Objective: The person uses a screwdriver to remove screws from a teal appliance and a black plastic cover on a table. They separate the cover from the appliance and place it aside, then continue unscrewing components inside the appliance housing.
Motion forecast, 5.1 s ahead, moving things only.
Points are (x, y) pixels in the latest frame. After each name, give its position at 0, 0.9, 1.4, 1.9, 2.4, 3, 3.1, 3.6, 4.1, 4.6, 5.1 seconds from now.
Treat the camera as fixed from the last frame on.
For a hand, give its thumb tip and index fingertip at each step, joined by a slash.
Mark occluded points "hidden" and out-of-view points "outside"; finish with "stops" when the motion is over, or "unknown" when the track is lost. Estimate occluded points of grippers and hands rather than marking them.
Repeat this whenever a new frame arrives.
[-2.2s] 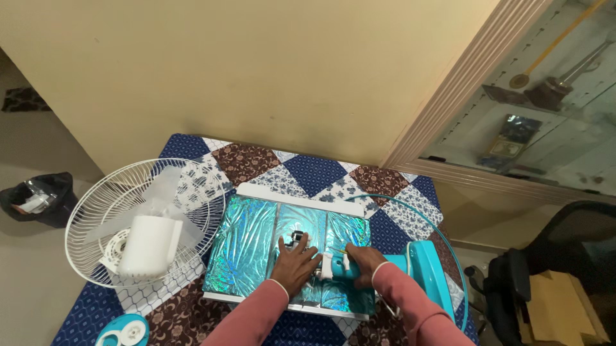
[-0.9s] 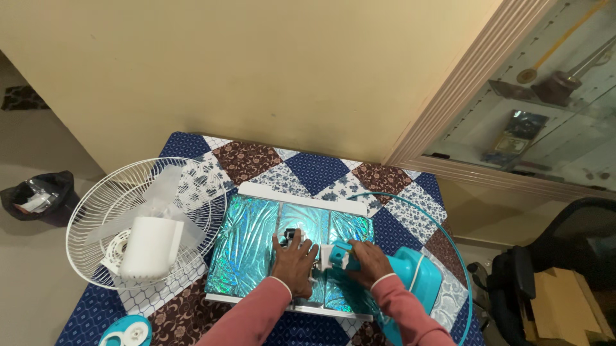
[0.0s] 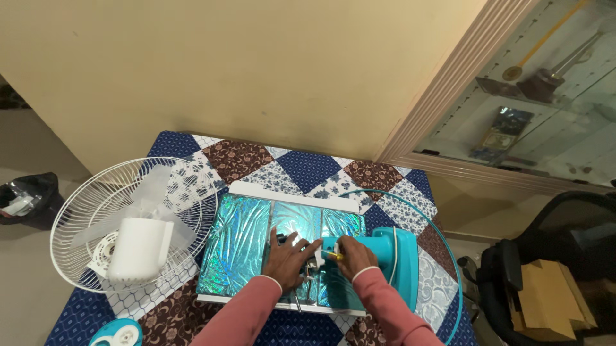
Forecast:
teal fan stand with black base plate: (387, 258) (389, 257) (388, 257) (397, 282) (383, 247) (356, 217) (356, 220) (355, 223) (367, 236) (398, 240) (400, 249)
metal fan motor with white bracket: (296, 259) (294, 260) (292, 261) (280, 258) (259, 250) (244, 242) (244, 242) (241, 241) (246, 244) (290, 260) (284, 257)
yellow-handled screwdriver: (336, 256) (348, 262) (353, 260) (359, 265) (337, 244) (314, 235) (316, 238) (328, 238) (327, 239) (363, 229) (357, 235)
left hand: (302, 278)/(321, 239) (302, 282)/(320, 243) (299, 285)/(319, 246) (289, 279)/(306, 234) (270, 272)/(285, 228) (255, 258)/(271, 218) (250, 263)/(273, 223) (246, 259)/(269, 223) (245, 265)/(273, 229) (297, 281)/(309, 231) (283, 278)/(303, 229)
right hand: (336, 260)/(341, 246) (342, 263)/(340, 259) (352, 273)/(350, 240) (354, 282)/(357, 245) (339, 265)/(328, 227) (323, 236)/(304, 212) (325, 243)/(308, 212) (336, 247)/(322, 215) (341, 240)/(328, 218) (372, 250)/(352, 229) (372, 256)/(355, 240)

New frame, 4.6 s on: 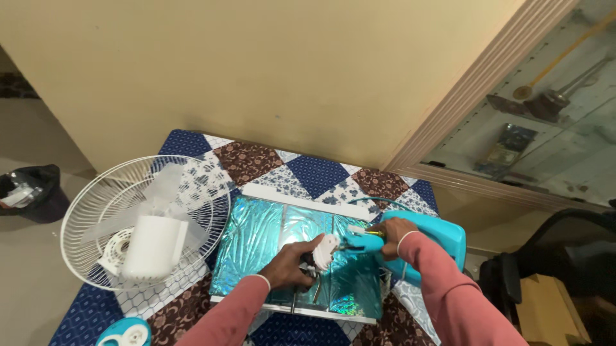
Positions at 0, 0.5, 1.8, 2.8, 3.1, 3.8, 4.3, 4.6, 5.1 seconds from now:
teal fan stand with black base plate: (414, 244) (416, 253) (424, 269) (427, 260) (421, 255) (389, 232) (380, 237) (383, 243) (382, 259)
metal fan motor with white bracket: (308, 260) (303, 257) (347, 278) (311, 268) (288, 260) (260, 238) (257, 237) stops
yellow-handled screwdriver: (377, 233) (372, 238) (385, 241) (379, 240) (374, 244) (347, 238) (344, 242) (362, 234) (419, 277)
left hand: (315, 281)/(328, 232) (301, 277)/(321, 230) (345, 299)/(364, 244) (306, 290)/(331, 243) (280, 282)/(306, 241) (269, 245)/(289, 223) (269, 250)/(287, 226) (267, 248)/(285, 227) (263, 244)/(283, 224)
right hand: (386, 253)/(367, 232) (388, 259)/(370, 242) (395, 264)/(381, 238) (388, 257)/(376, 237) (384, 260)/(373, 236) (359, 246)/(343, 217) (354, 250)/(336, 218) (356, 229)/(369, 236) (395, 287)/(415, 277)

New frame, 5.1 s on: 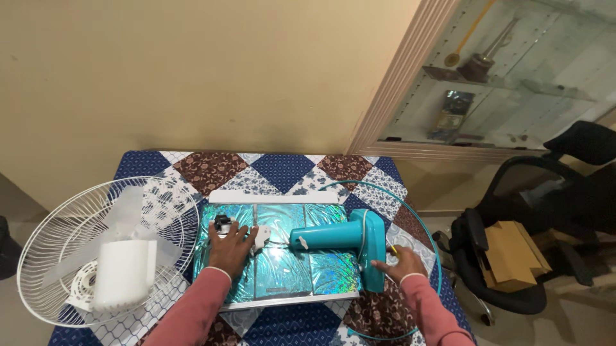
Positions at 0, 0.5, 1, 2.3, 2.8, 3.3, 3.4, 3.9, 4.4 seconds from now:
teal fan stand with black base plate: (356, 240) (361, 242) (346, 246) (323, 248) (321, 251) (316, 247) (316, 246) (323, 237) (326, 233)
yellow-handled screwdriver: (392, 250) (395, 245) (373, 237) (358, 272) (346, 278) (326, 273) (325, 272) (331, 274) (330, 267)
left hand: (239, 249)/(256, 226) (234, 256)/(248, 227) (294, 271)/(287, 246) (315, 255)/(300, 242) (313, 263)/(299, 245) (305, 281)/(294, 251) (305, 279)/(294, 251) (313, 268)/(297, 245) (316, 262)/(295, 238)
right hand: (372, 264)/(389, 251) (378, 251)/(391, 248) (357, 243)/(373, 244) (354, 277)/(349, 273) (339, 280)/(334, 275) (320, 277)/(315, 266) (319, 279)/(316, 264) (327, 280)/(324, 270) (336, 273)/(327, 266)

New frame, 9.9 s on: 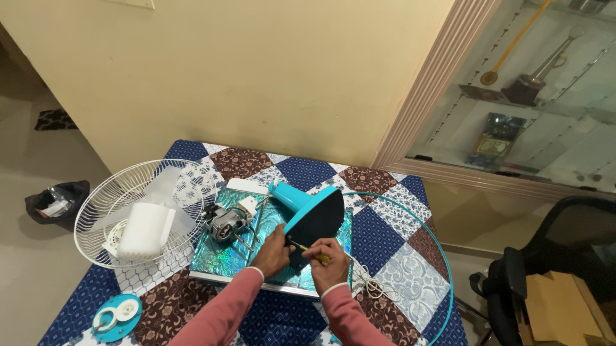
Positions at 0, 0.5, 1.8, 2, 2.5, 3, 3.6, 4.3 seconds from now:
teal fan stand with black base plate: (312, 216) (307, 225) (302, 224) (310, 225) (317, 233) (317, 233) (317, 230) (316, 225)
yellow-handled screwdriver: (310, 251) (306, 256) (343, 211) (304, 217) (300, 226) (303, 228) (292, 220) (290, 215)
left hand: (291, 248)/(285, 224) (280, 244)/(279, 222) (273, 216)/(270, 209) (279, 217)/(273, 206) (291, 227)/(283, 211) (291, 227)/(284, 211) (290, 222)/(281, 204) (290, 217)/(283, 202)
right hand: (308, 257)/(305, 253) (304, 259)/(306, 244) (343, 215)/(346, 219) (308, 225)/(308, 219) (304, 225)/(306, 222) (303, 224)/(306, 221) (295, 223)/(291, 216) (293, 222)/(287, 219)

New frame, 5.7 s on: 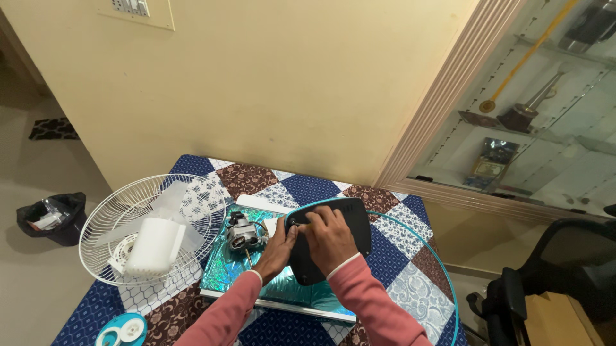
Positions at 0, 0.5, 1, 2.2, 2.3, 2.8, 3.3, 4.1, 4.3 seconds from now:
yellow-handled screwdriver: (304, 227) (305, 225) (305, 221) (302, 218) (303, 219) (308, 218) (355, 239) (355, 295) (355, 295)
left hand: (295, 224)/(295, 217) (295, 223)/(293, 217) (296, 221)/(293, 214) (291, 234)/(293, 213) (291, 232)/(294, 216) (292, 230)/(293, 217) (294, 227)/(287, 215) (299, 237)/(294, 223) (299, 237)/(293, 222)
right hand: (306, 227)/(308, 217) (309, 231)/(305, 222) (313, 231)/(307, 222) (294, 221)/(298, 210) (295, 222)/(299, 212) (291, 226)/(293, 217) (332, 246)/(333, 241) (346, 299)/(347, 293) (344, 304)/(346, 293)

